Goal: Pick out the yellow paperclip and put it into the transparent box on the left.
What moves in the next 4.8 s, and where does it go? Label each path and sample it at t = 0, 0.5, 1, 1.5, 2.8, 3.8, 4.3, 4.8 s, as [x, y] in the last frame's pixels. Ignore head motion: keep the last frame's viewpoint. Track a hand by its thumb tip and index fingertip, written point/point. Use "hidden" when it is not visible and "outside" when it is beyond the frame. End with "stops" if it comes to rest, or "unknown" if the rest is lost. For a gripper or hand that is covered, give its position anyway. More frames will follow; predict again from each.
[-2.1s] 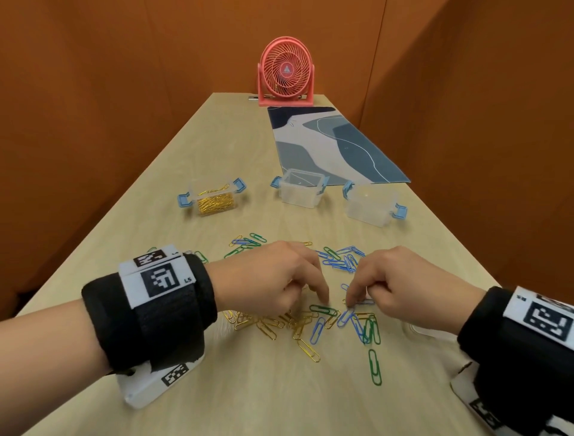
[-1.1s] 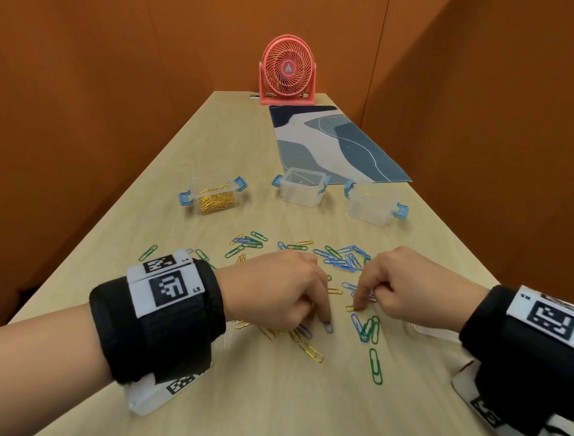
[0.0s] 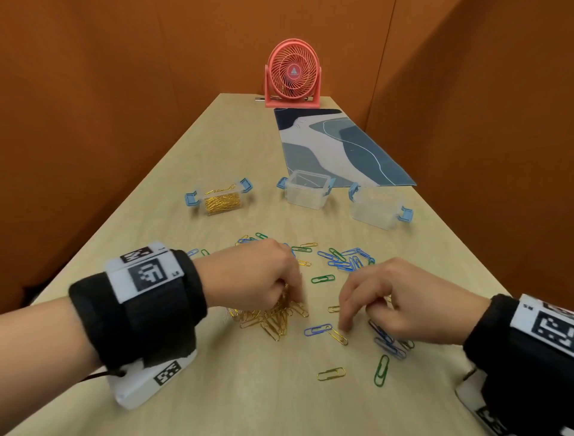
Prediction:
left hand: [275, 281]/[311, 297] [304, 339]/[341, 351] [317, 346]/[350, 342] [269, 269]/[302, 279] [229, 237]/[249, 231] [215, 253]/[228, 254] [202, 227]/[216, 226] [212, 247]/[206, 248]
right hand: [377, 305]/[338, 333] [368, 293]/[333, 309] [365, 281]/[336, 293] [332, 271]/[299, 269] [319, 258]/[308, 267] [304, 264]/[294, 269] [296, 270]/[292, 276] [296, 268]/[298, 275]

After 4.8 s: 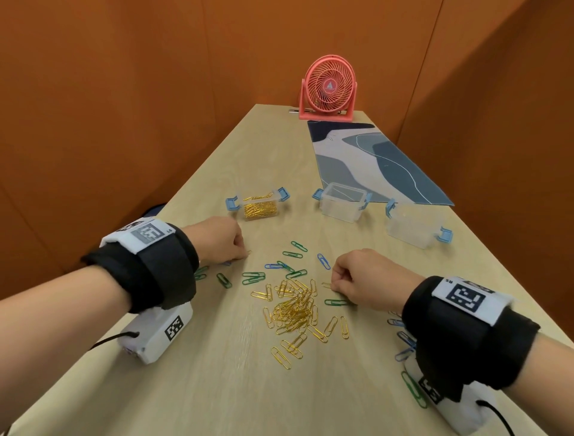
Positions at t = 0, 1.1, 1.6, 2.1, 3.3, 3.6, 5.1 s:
bunch of yellow paperclips: [294, 310] [293, 310] [287, 283] [251, 189] [259, 207] [259, 207] hidden
bunch of yellow paperclips: hidden hidden [296, 316] [296, 316] [296, 316] [291, 308] [260, 208]
left hand: [249, 251]/[243, 252] [291, 308]/[295, 302] [289, 264]/[306, 277] [260, 183]/[267, 190] [275, 347]/[281, 272] [301, 323]/[299, 298] [270, 190]/[269, 185]
right hand: [332, 279]/[333, 286] [300, 302]/[298, 298] [296, 255]/[293, 254] [347, 349]/[328, 307] [303, 349]/[297, 285] [290, 325]/[286, 298] [307, 339]/[294, 298]

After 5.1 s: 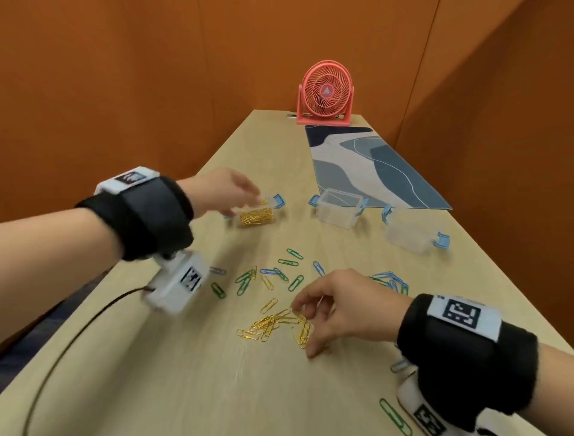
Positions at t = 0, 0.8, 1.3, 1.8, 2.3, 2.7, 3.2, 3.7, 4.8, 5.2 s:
bunch of yellow paperclips: [272, 325] [272, 325] [272, 325] [274, 329] [267, 330] [273, 325] [276, 266] [248, 213] [250, 219] [250, 219]
small bunch of yellow paperclips: hidden hidden hidden hidden hidden hidden [241, 311] [241, 311] [245, 330] [228, 382]
small bunch of yellow paperclips: hidden hidden hidden hidden hidden hidden [297, 343] [297, 343] [289, 337] [284, 373]
left hand: [265, 198]/[263, 192] [246, 294]/[250, 292] [252, 267]/[263, 265] [270, 289]/[289, 283] [265, 349]/[279, 306] [275, 317]/[276, 313] [273, 265]/[286, 272] [254, 202]/[262, 214] [251, 337]/[266, 317] [232, 387]/[246, 371]
right hand: [301, 350]/[288, 307] [336, 362]/[320, 323] [297, 359]/[276, 308] [282, 357]/[266, 315] [273, 350]/[266, 319] [280, 322]/[279, 321] [288, 268]/[287, 272] [299, 330]/[295, 301] [294, 316]/[277, 308] [270, 397]/[260, 356]

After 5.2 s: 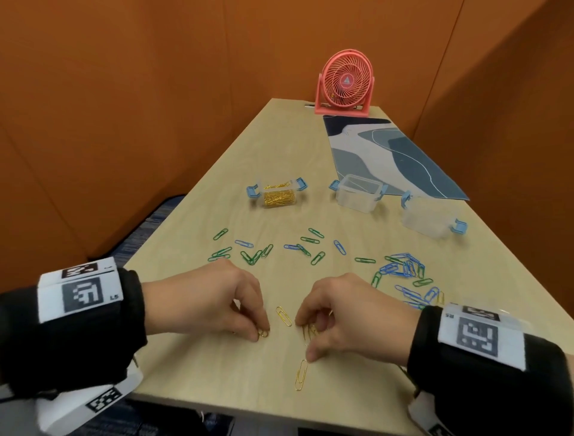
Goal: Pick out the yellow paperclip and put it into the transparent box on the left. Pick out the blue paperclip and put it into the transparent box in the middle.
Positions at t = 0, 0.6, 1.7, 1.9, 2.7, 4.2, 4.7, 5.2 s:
small bunch of yellow paperclips: [263, 333] [267, 319] [267, 334] [285, 317] [284, 326] hidden hidden hidden
small bunch of yellow paperclips: [310, 331] [303, 339] [289, 379] [300, 366] [314, 342] hidden hidden hidden
left hand: [264, 340]/[276, 328] [262, 318]/[269, 322] [269, 341]/[276, 333] [284, 322]/[292, 313] [287, 327]/[283, 323] [328, 167]/[324, 174] [407, 269]/[411, 264] [413, 268]/[418, 268]
right hand: [297, 350]/[287, 317] [302, 330]/[302, 331] [289, 368]/[288, 367] [305, 364]/[304, 368] [319, 339]/[319, 333] [459, 303]/[462, 295] [440, 296]/[437, 292] [430, 299]/[425, 285]

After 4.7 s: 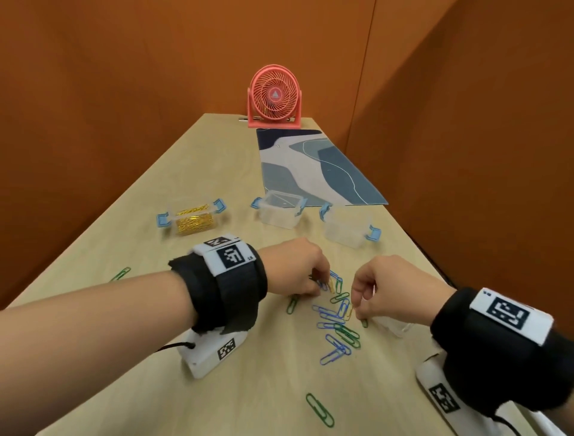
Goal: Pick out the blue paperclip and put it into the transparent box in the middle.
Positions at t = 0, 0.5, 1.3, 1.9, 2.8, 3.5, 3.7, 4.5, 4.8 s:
bunch of blue paperclips: hidden hidden hidden hidden hidden [258, 269] [268, 274] [273, 267] [268, 265]
left hand: [323, 285]/[329, 278] [329, 284]/[336, 282] [299, 254]/[315, 264] [207, 197]/[208, 218] [237, 290]/[244, 283] [257, 267]/[268, 265] [264, 269]/[264, 268] [272, 269]/[264, 265] [266, 264]/[269, 258]
right hand: [353, 310]/[350, 306] [345, 315]/[340, 300] [343, 269]/[343, 270] [319, 315]/[323, 278] [283, 284]/[285, 286] [295, 260]/[286, 262] [301, 260]/[293, 262] [308, 258]/[301, 256] [315, 251]/[302, 259]

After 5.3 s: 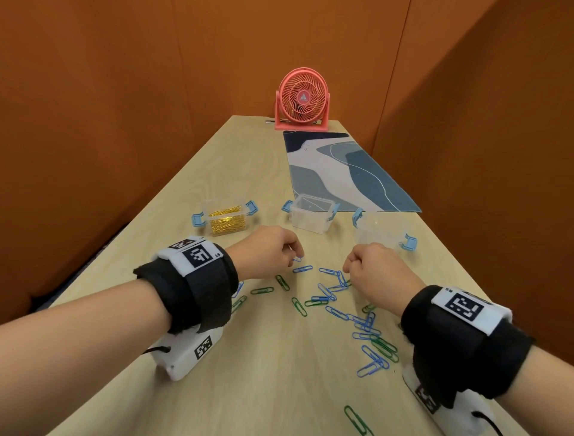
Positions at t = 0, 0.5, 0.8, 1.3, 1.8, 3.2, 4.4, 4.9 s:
bunch of blue paperclips: [296, 259] [318, 273] [326, 286] [324, 264] [292, 266] [316, 294] [324, 293] [298, 310]
left hand: [292, 247]/[302, 254] [327, 290]/[331, 269] [320, 282]/[323, 278] [308, 257]/[322, 260] [313, 248]/[311, 266] [350, 281]/[343, 295] [334, 272]/[346, 283] [319, 301]/[330, 317]
right hand: [356, 258]/[345, 265] [333, 287]/[327, 264] [335, 287]/[334, 286] [340, 265]/[328, 264] [317, 301]/[314, 267] [362, 303]/[352, 299] [332, 286]/[330, 274] [364, 367]/[357, 343]

